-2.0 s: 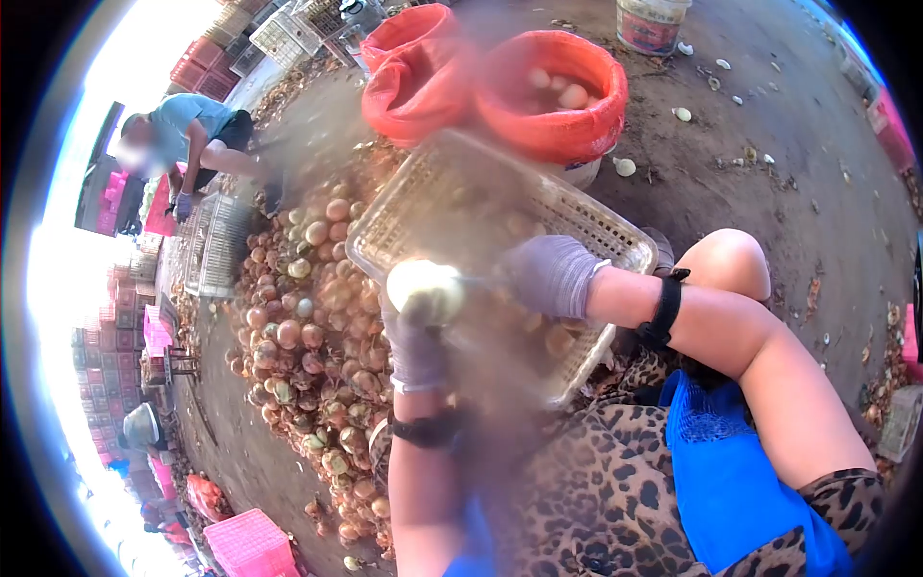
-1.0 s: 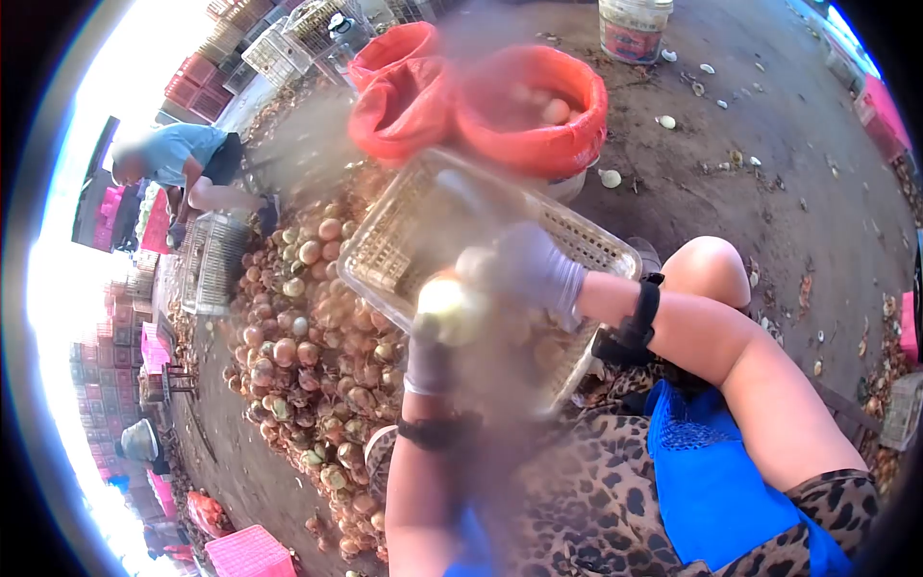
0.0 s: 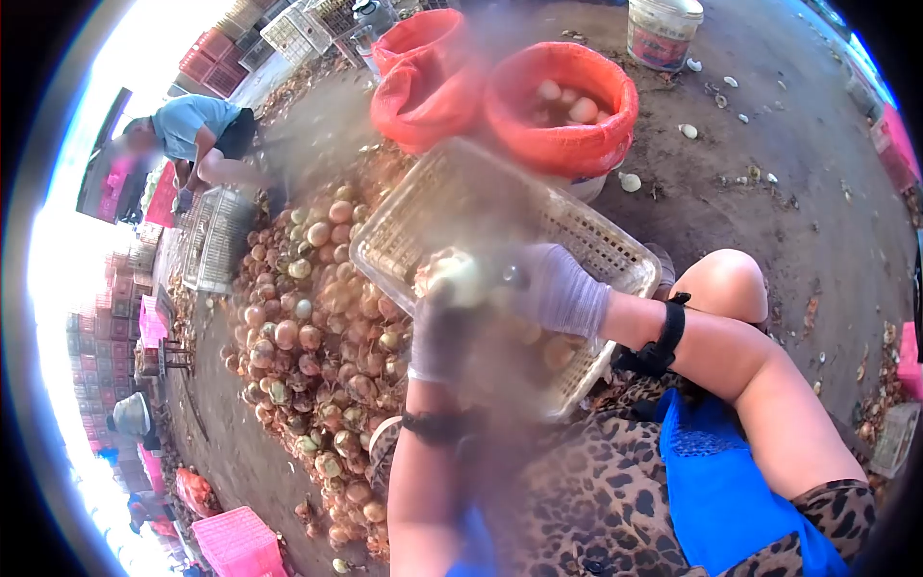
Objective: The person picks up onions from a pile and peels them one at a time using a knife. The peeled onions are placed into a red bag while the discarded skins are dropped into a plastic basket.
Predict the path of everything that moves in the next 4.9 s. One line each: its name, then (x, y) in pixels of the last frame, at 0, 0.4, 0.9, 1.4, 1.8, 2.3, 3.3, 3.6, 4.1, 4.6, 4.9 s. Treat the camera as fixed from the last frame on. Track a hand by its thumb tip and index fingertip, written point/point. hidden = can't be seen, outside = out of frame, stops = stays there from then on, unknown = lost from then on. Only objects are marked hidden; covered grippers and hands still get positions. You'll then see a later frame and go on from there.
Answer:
curved paring knife: (483, 274) (489, 300) (500, 278) (488, 300) (467, 271) (463, 209) (578, 171) (606, 110) (550, 209) (503, 275) (413, 358)
pale white onion: (448, 281) (473, 299) (424, 279) (398, 264) (419, 261) (454, 258) (543, 200) (545, 128) hidden hidden hidden
yellow-brown onion: hidden hidden hidden hidden hidden hidden hidden hidden hidden (390, 443) (341, 400)
left hand: (443, 279)/(467, 257) (453, 308)/(491, 269) (423, 305)/(436, 263) (384, 280)/(421, 242) (411, 278)/(433, 243) (488, 285)/(468, 239) (513, 279)/(506, 258) (323, 337)/(326, 319) (388, 468)/(383, 467) (383, 445)/(386, 434) (328, 400)/(327, 373)
right hand: (504, 290)/(484, 244) (523, 300)/(496, 256) (515, 302)/(508, 288) (496, 324)/(491, 296) (486, 303)/(491, 282) (495, 250)/(495, 265) (555, 199)/(540, 196) (584, 131)/(573, 135) (552, 238)/(549, 240) (511, 313)/(510, 300) (408, 384)/(402, 363)

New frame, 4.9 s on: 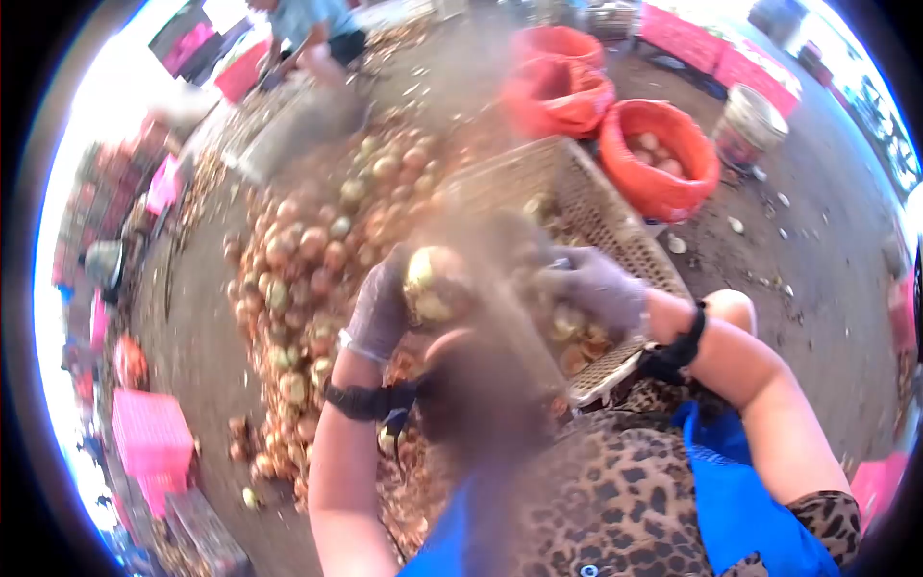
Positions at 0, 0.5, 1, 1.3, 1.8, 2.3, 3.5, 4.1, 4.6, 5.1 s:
curved paring knife: (545, 264) (627, 227) (605, 256) (597, 256) (590, 265) (624, 242) (602, 244) (623, 241) (593, 256) (587, 234)
yellow-brown onion: (437, 283) (584, 222) (584, 212) (584, 224) (574, 249) (586, 255) (601, 232) (584, 232) (561, 201) (575, 203)
left hand: (430, 274)/(431, 253) (595, 222)/(575, 204) (590, 217)/(568, 182) (583, 219)/(576, 202) (529, 216)/(588, 229) (561, 224)/(590, 242) (614, 247)/(607, 221) (595, 247)/(589, 217) (573, 205)/(553, 181) (569, 202)/(582, 194)
right hand: (537, 282)/(523, 270) (626, 244)/(621, 232) (617, 277)/(617, 272) (620, 286)/(615, 276) (619, 285)/(613, 271) (619, 252)/(616, 240) (622, 261)/(619, 220) (624, 259)/(619, 233) (599, 280)/(590, 259) (600, 263)/(608, 248)

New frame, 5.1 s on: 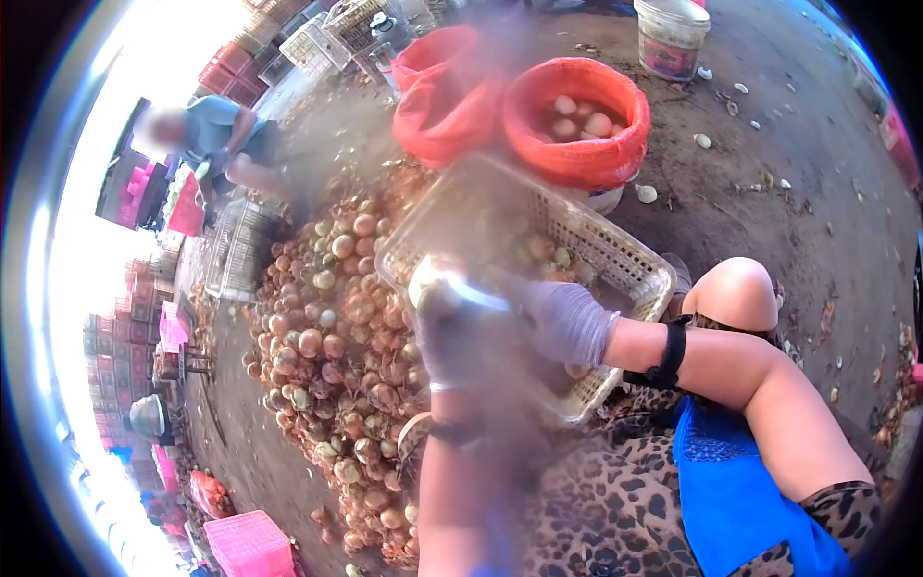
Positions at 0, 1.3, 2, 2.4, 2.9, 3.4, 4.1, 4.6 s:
curved paring knife: (479, 297) (536, 255) (541, 253) (548, 257) (509, 278) (594, 193) (578, 200) (546, 234)
yellow-brown onion: (440, 286) (519, 271) (535, 277) (545, 282) (541, 299) (564, 245) hidden hidden
left hand: (429, 293)/(448, 266) (560, 282)/(517, 249) (522, 305)/(517, 263) (460, 290)/(459, 272) (546, 308)/(538, 283) (523, 309)/(526, 290) (366, 500)/(369, 500) (426, 465)/(435, 467)
right hand: (503, 322)/(510, 298) (528, 271)/(529, 245) (543, 279)/(531, 262) (550, 288)/(536, 251) (551, 313)/(532, 255) (577, 220)/(567, 232) (569, 223)/(559, 224) (553, 279)/(552, 271)

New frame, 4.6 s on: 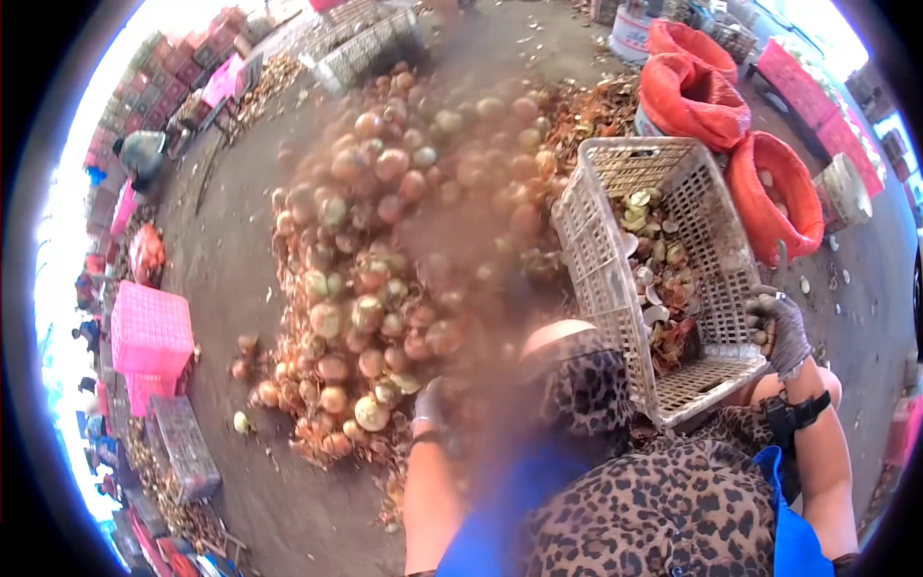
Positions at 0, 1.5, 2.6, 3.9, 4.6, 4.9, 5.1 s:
curved paring knife: (780, 263) (768, 288) (758, 306) (741, 297) (742, 314) (786, 281) (818, 254)
reddish-brown onion: hidden (786, 253) (742, 265) (769, 281) (737, 292) (758, 313) (764, 314)
left hand: (439, 372)/(444, 379) (800, 263)/(776, 239) (746, 256)/(740, 253) (786, 290)/(759, 247) (726, 249)/(744, 259) (763, 282)/(760, 291) (763, 272)/(771, 292)
right hand: (762, 296)/(755, 288) (778, 320)/(767, 313) (765, 336)/(759, 325) (759, 338)/(752, 322) (748, 357)/(738, 341) (789, 310)/(784, 294) (797, 305)/(791, 296)

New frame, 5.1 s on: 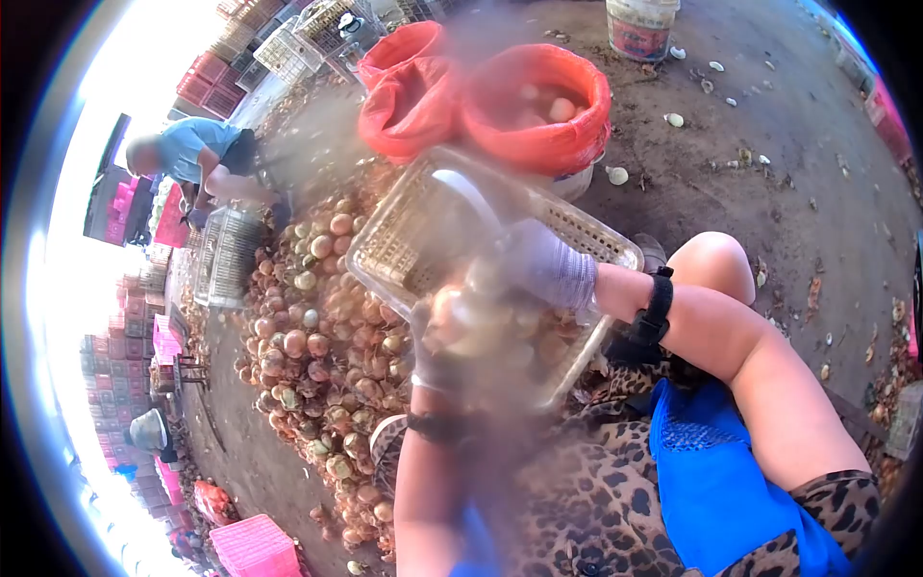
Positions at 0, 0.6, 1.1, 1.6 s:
curved paring knife: (476, 202) (476, 237) (445, 269) (469, 284)
reddish-brown onion: (464, 316) (423, 299) (440, 274) (435, 297)
left hand: (414, 303)/(471, 282) (394, 322)/(414, 266) (470, 283)/(451, 253) (446, 309)/(432, 265)
right hand: (482, 283)/(476, 276) (492, 272)/(490, 266) (479, 296)/(466, 267) (503, 300)/(477, 245)

